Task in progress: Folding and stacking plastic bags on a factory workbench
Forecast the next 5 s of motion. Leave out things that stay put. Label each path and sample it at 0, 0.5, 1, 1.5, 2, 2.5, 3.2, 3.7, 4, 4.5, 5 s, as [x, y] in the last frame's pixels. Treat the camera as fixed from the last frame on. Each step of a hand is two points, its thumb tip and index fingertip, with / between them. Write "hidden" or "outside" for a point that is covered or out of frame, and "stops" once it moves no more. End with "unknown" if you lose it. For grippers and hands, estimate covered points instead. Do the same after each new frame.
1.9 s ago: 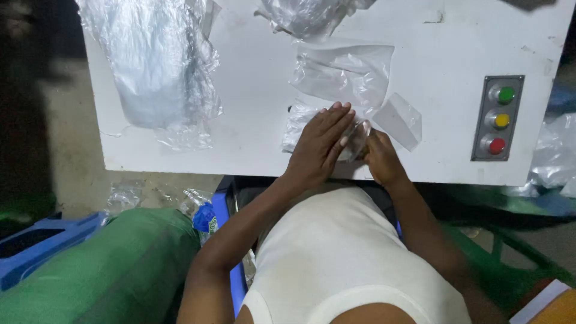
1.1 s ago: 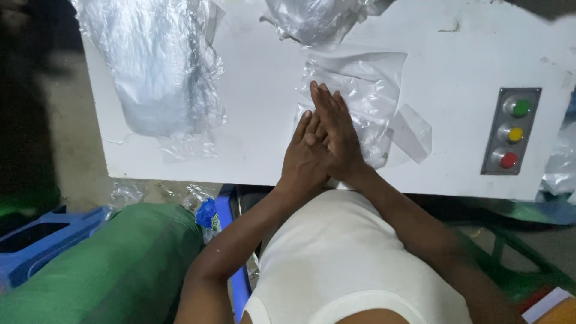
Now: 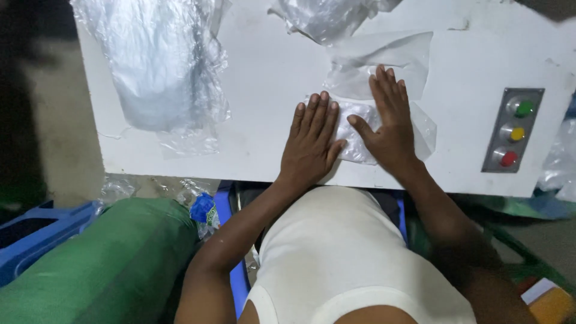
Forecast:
small packet of folded plastic bags: [347, 131] [365, 156] [366, 117] [353, 126] [351, 154] [350, 155] [349, 158] [349, 167] [348, 166] [348, 170] [355, 166]
empty clear plastic bag: [380, 67] [393, 64] stops
left hand: [347, 141]/[338, 104] [341, 167]/[350, 142] [347, 139]/[355, 111] [351, 149]/[350, 118] [343, 134]/[347, 110] [347, 136]/[345, 132] [347, 142]/[347, 134] [348, 150]/[345, 148] [348, 148]/[341, 145] [348, 155]/[330, 148] [352, 166]/[341, 155]
right hand: [346, 119]/[372, 76] [395, 135]/[392, 138] [302, 151]/[299, 106] [350, 115]/[356, 91] [357, 133]/[359, 124] [365, 136]/[367, 130] [359, 140]/[361, 140] [355, 153]/[358, 149] [354, 153]/[360, 148] [359, 160]/[370, 160] [365, 169]/[377, 168]

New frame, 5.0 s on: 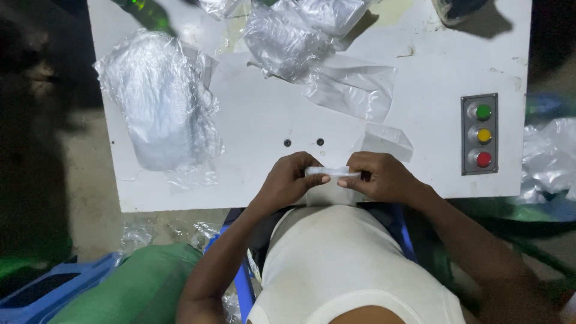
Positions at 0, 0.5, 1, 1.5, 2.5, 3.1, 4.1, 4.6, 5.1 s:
small packet of folded plastic bags: [332, 180] [315, 173] [308, 171] [308, 169] [299, 163] [273, 166] [320, 170] [347, 171] [563, 161]
left hand: [328, 179]/[319, 173] [313, 167]/[302, 166] [305, 167]/[296, 169] [307, 166]/[298, 168] [292, 161]/[288, 153] [267, 169]/[259, 163] [310, 168]/[311, 166] [320, 163]/[321, 156] [324, 168]/[325, 162]
right hand: [342, 182]/[353, 180] [358, 164]/[358, 159] [354, 157]/[373, 173] [377, 131]/[385, 142] [524, 7]/[517, 4] outside [321, 174]/[336, 144] [356, 169]/[363, 164] [567, 171]/outside

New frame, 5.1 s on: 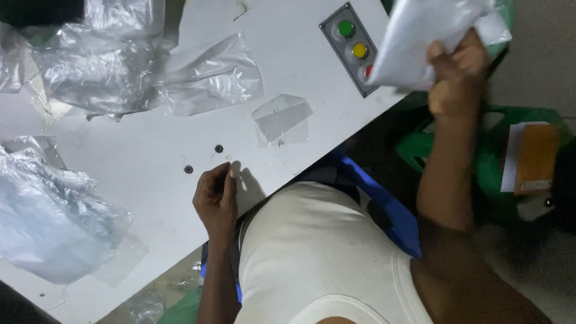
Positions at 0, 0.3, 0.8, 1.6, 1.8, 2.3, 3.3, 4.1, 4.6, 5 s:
small packet of folded plastic bags: [425, 40] [448, 13] hidden hidden hidden hidden hidden hidden hidden hidden
small packet of folded plastic bags: [99, 76] [99, 76] [99, 76] [198, 162] [242, 173] [250, 162] [230, 176] [222, 189] [204, 193] [122, 208]
left hand: [230, 173]/[229, 167] [230, 171]/[228, 168] [158, 183]/[156, 170] [175, 184]/[156, 161] [217, 171]/[206, 146] [226, 167]/[201, 144] [184, 202]/[177, 188] [218, 184]/[215, 184] [203, 189]/[202, 187] [132, 217]/[130, 219]
right hand: [430, 50]/[445, 14] [471, 36]/[497, 25] [246, 53]/[242, 48] [204, 134]/[206, 130] [194, 162]/[188, 139] [211, 180]/[209, 125] [254, 166]/[245, 159] [228, 170]/[229, 166] [233, 133]/[226, 126] outside

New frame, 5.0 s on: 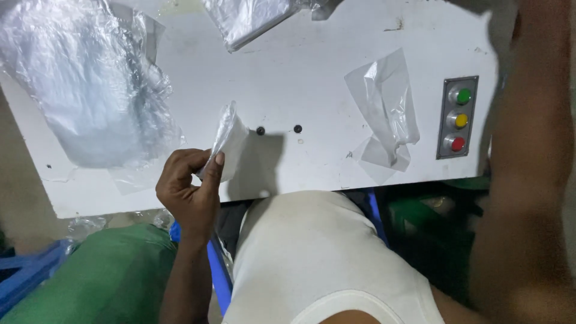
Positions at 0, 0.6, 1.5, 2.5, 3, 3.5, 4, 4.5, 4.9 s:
small packet of folded plastic bags: [228, 144] [252, 134] [275, 135] [274, 137] [274, 137] [285, 138] [296, 141] [234, 135] [236, 149]
small packet of folded plastic bags: [248, 20] [248, 20] [248, 20] [248, 20] [248, 20] [248, 20] [248, 20] [248, 20] [198, 68]
left hand: [219, 153]/[214, 154] [247, 150]/[246, 149] [280, 154]/[275, 150] [277, 155]/[275, 152] [278, 158]/[274, 152] [288, 159]/[286, 155] [295, 150]/[296, 150] [205, 141]/[211, 138] [196, 155]/[200, 154]
right hand: [478, 12]/[483, 6] [466, 2]/[471, 10] outside unknown

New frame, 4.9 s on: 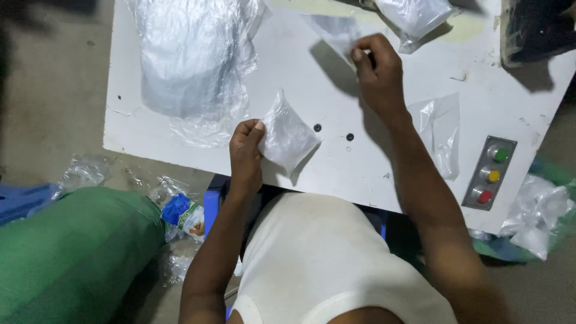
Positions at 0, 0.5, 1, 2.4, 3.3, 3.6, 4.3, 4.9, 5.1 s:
small packet of folded plastic bags: [288, 135] [296, 118] stops
small packet of folded plastic bags: [337, 38] [347, 148] [361, 162] [364, 180] [350, 148] [354, 142] [385, 170] [378, 185] [370, 191]
left hand: [261, 125]/[262, 126] [341, 143]/[332, 123] [349, 148]/[353, 128] [357, 175]/[352, 165] [339, 141]/[334, 144] [350, 139]/[345, 141] [383, 158]/[380, 163] [379, 173]/[373, 178] [371, 178]/[363, 183]
right hand: [360, 51]/[357, 55] [362, 156]/[377, 157] [362, 146]/[363, 135] [376, 177]/[381, 181] outside/[573, 64] [526, 87]/[517, 96] [387, 152]/[389, 169] [373, 181]/[371, 171] [363, 189]/[366, 188]

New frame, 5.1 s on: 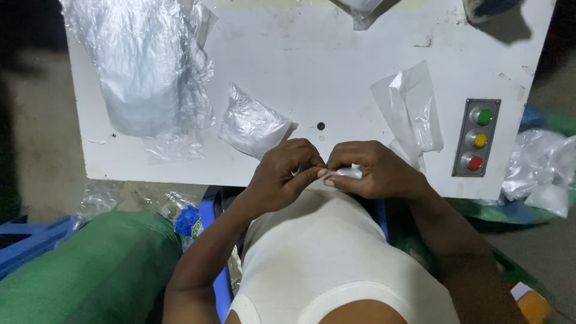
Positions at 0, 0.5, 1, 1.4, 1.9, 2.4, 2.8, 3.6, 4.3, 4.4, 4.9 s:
small packet of folded plastic bags: [329, 180] [278, 148] [276, 137] [282, 139] stops
small packet of folded plastic bags: [362, 9] [362, 9] [362, 9] [362, 9] outside [336, 77] [344, 96] [387, 92] [341, 147] [338, 148] [337, 156]
left hand: [326, 167]/[321, 173] [271, 126]/[270, 129] [264, 128]/[261, 114] [287, 146]/[285, 132] [300, 146]/[300, 135] [319, 144]/[317, 132] [322, 138]/[323, 129] [329, 139]/[334, 129] [327, 144]/[327, 129] [324, 146]/[323, 128] [341, 162]/[334, 136]
right hand: [326, 179]/[330, 177] [339, 143]/[335, 137] [340, 88]/[341, 84] [370, 16]/outside [366, 8]/outside [346, 107]/[351, 102] [306, 103]/[309, 77] [353, 101]/[356, 69] [340, 133]/[341, 123] [344, 128]/[346, 127] [356, 150]/[363, 136]

